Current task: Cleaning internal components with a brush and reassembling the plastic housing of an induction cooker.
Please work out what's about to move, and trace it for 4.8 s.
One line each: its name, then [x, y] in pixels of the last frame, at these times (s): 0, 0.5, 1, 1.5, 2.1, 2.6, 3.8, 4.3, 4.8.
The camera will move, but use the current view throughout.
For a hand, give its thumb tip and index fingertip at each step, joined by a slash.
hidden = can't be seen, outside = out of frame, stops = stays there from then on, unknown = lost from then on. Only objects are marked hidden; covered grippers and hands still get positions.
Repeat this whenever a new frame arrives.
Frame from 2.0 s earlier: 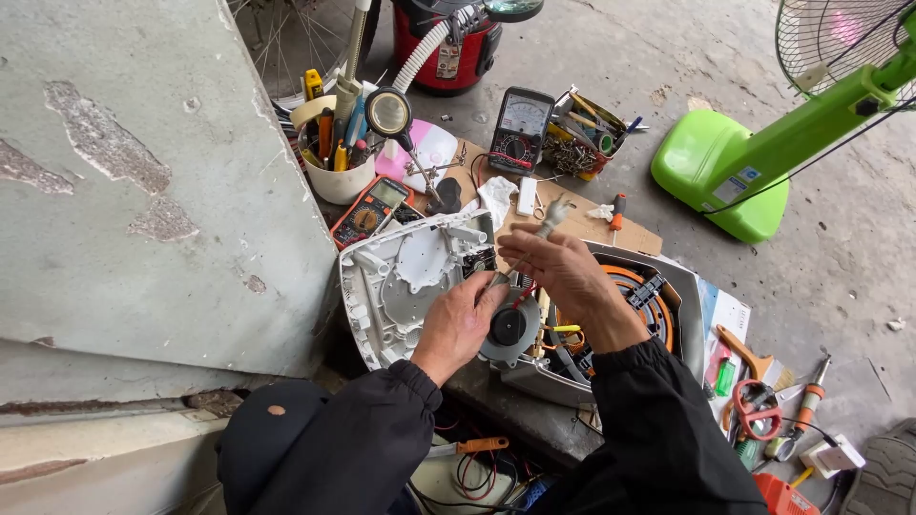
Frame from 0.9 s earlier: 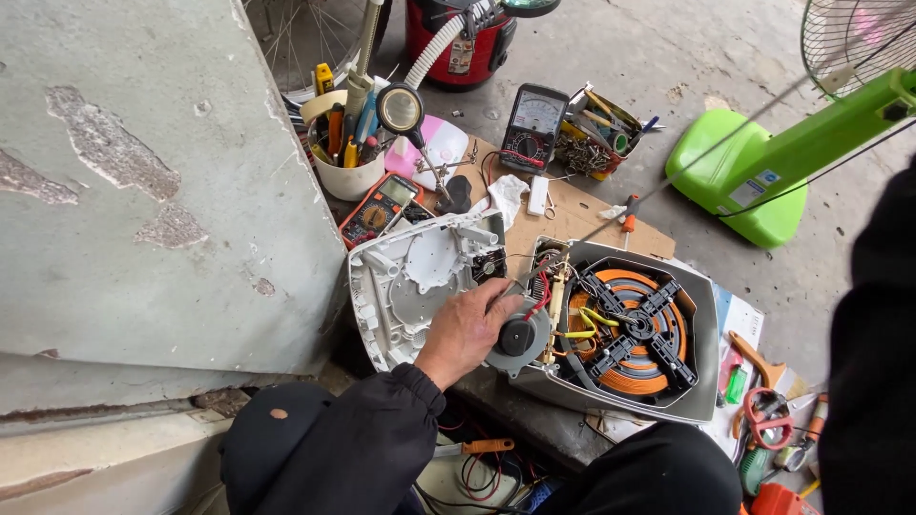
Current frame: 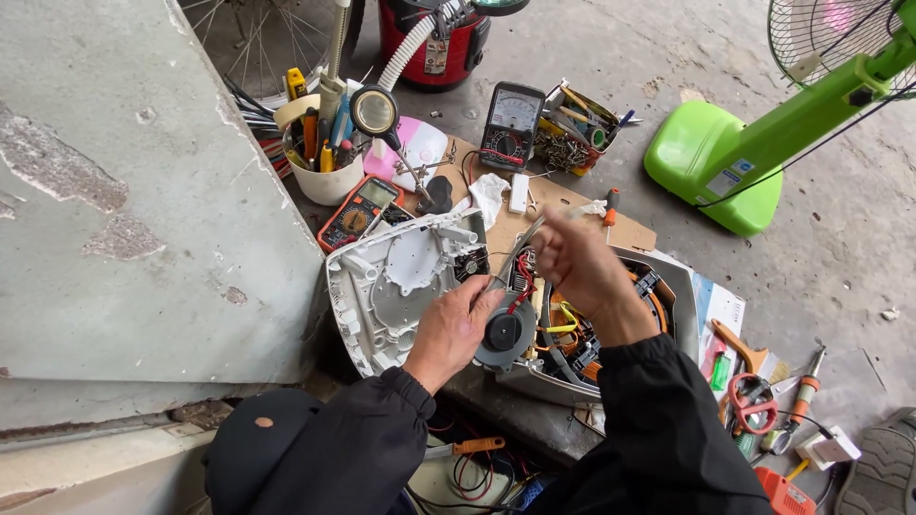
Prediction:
round grey and white cord reel: [505, 330] [506, 327] [499, 328] [517, 323] [520, 307] [502, 289] [534, 256] [545, 261] [520, 260]
grey power cord with plug: [527, 236] [586, 189] [525, 218] [523, 225] [521, 233] hidden [556, 292] [574, 372] [590, 445]
left hand: [498, 290]/[501, 289] [499, 289]/[500, 288] [495, 290]/[498, 286] [490, 297]/[492, 297] [515, 273]/[499, 236] [522, 276]/[523, 243] [547, 234]/[512, 249] [546, 239]/[522, 245] [518, 240]/[506, 252]
right hand: [554, 207]/[543, 220] [586, 176]/[587, 185] [512, 226]/[510, 242] [585, 315]/[591, 301] [554, 355]/[545, 347] [555, 278]/[546, 253] [576, 297]/[556, 329] unknown

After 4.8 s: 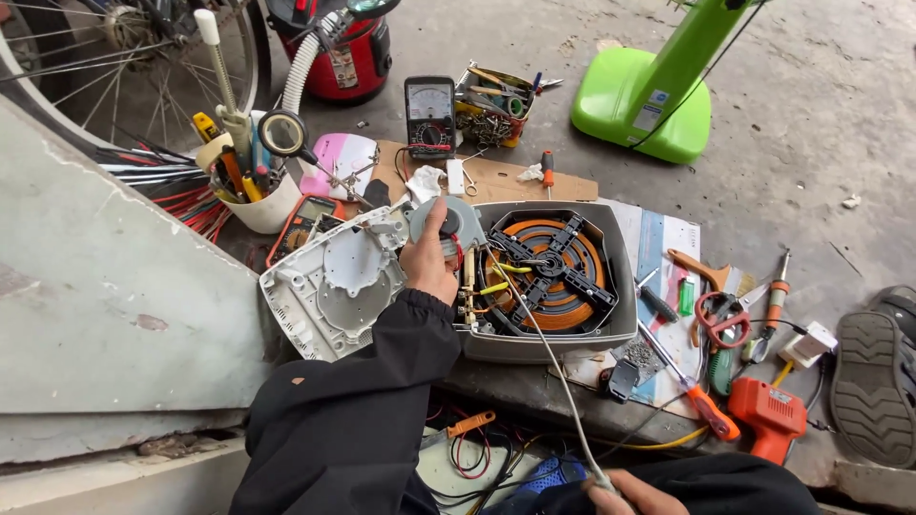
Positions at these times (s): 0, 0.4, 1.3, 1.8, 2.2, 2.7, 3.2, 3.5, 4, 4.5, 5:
grey power cord with plug: [561, 379] [520, 333] [530, 327] [492, 258] [499, 271] [506, 283] [520, 299] [507, 300] [534, 330] [561, 360] [515, 310]
left hand: [434, 206]/[435, 221] [441, 210]/[439, 222] [445, 211]/[436, 218] [454, 213]/[449, 221] [449, 200]/[437, 219] [458, 214]/[446, 225] [457, 210]/[450, 219] [455, 205]/[442, 222] [452, 205]/[439, 221] [445, 214]/[439, 226] [437, 212]/[437, 224]
right hand: [587, 486]/[576, 479] [520, 338]/[504, 322] [561, 372]/[547, 360] [495, 262]/[484, 269] unknown

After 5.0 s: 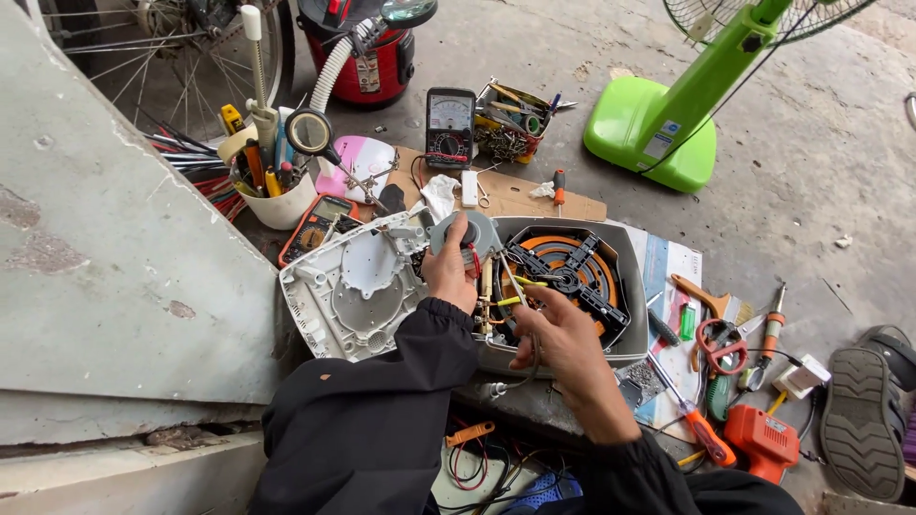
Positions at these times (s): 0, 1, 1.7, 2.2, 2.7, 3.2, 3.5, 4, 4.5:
round grey and white cord reel: [464, 236] [469, 234] [452, 231] [406, 250] [406, 273] [399, 272] [404, 275] [423, 274] [412, 277]
grey power cord with plug: [530, 322] [534, 313] [510, 254] [456, 225] [431, 221] [419, 220] [425, 220] [433, 219] hidden
left hand: [457, 220]/[453, 231] [464, 219]/[456, 226] [438, 210]/[440, 226] [403, 243]/[395, 247] [398, 278]/[406, 270] [394, 274]/[395, 265] [396, 268]/[391, 269] [417, 278]/[422, 272] [405, 284]/[414, 284]
right hand: [518, 308]/[522, 286] [533, 334]/[537, 313] [562, 278]/[574, 257] [633, 278]/[639, 264] [614, 292]/[608, 279] [484, 323]/[480, 293] [481, 328]/[469, 309] [642, 344]/[645, 320] [724, 305]/[722, 302]

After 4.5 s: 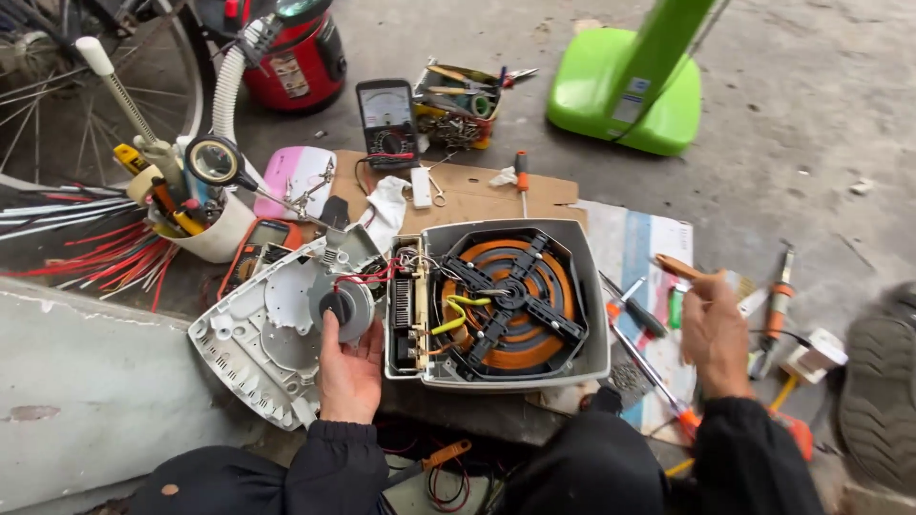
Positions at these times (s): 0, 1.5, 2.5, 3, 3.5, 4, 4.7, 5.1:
paintbrush with orange handle: [701, 276] [453, 284] [438, 261] [426, 283] [468, 293] [519, 337] [412, 302] [420, 290]
right hand: [692, 296]/[691, 291] [392, 291]/[396, 285] [370, 271]/[374, 270] [358, 300]/[367, 296] [392, 299]/[401, 295] [477, 309]/[474, 310] [357, 295]/[372, 302] [379, 259]/[386, 286]

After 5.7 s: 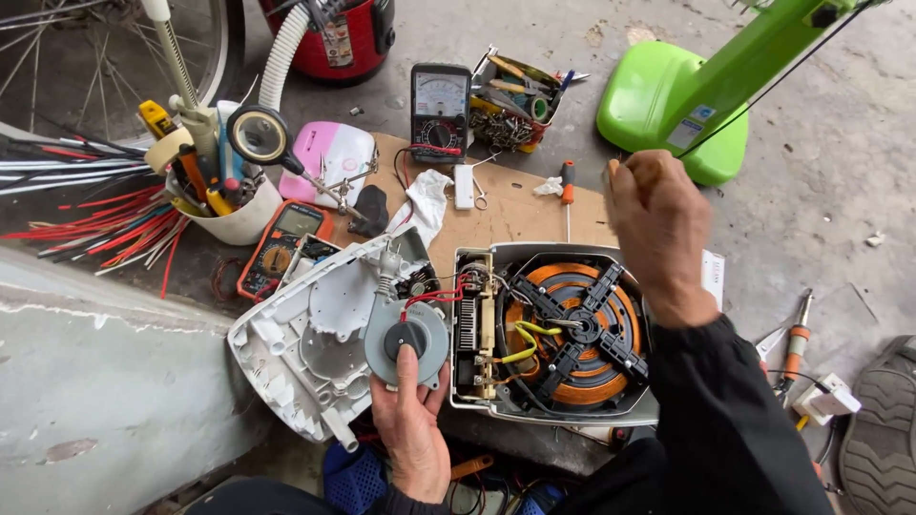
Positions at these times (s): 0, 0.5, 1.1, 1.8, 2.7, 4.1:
round grey and white cord reel: [406, 340] [403, 338] [398, 334] [411, 337] [411, 337] [438, 344]
grey power cord with plug: [389, 263] [386, 264] [388, 261] [397, 269] hidden [426, 266]
paintbrush with orange handle: [615, 186] [719, 238] [831, 359] [826, 451] [701, 474] [656, 353]
left hand: [405, 358]/[399, 344] [405, 355]/[396, 340] [408, 341]/[384, 341] [419, 363]/[402, 349] [411, 364]/[403, 344] [442, 377]/[430, 345]
right hand: [615, 168]/[625, 187] [712, 236]/[716, 234] [870, 350]/[854, 344] [879, 460]/[861, 449] [690, 489]/[700, 473] [746, 338]/[730, 327]

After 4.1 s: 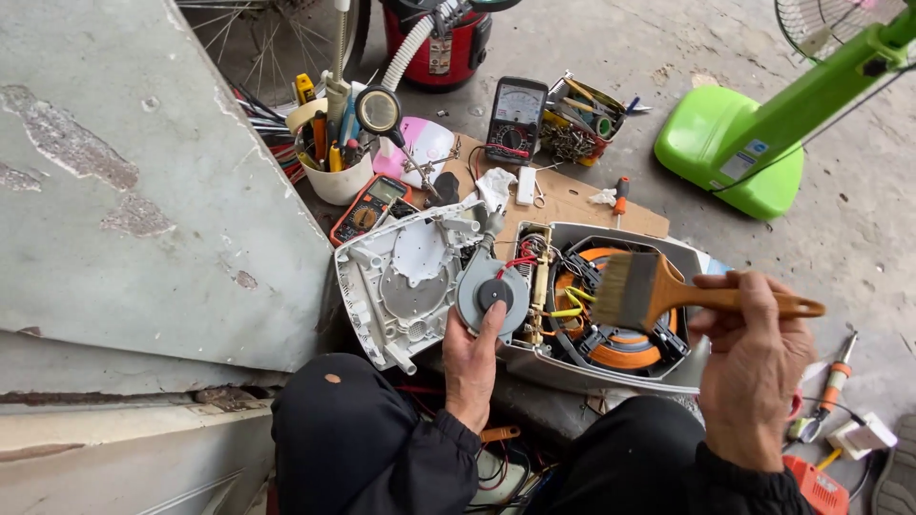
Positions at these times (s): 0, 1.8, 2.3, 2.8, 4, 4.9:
round grey and white cord reel: [492, 296] [572, 305] [581, 307] stops
grey power cord with plug: [492, 229] [608, 261] [612, 263] stops
paintbrush with orange handle: [680, 295] [732, 240] [726, 299] [718, 376] [428, 330] [455, 268]
left hand: [498, 312]/[487, 294] [572, 326]/[593, 293] [582, 358]/[593, 296] [373, 313]/[346, 314] [341, 284]/[335, 275] [348, 278]/[347, 275]
right hand: [754, 280]/[742, 274] [792, 252]/[770, 237] unknown

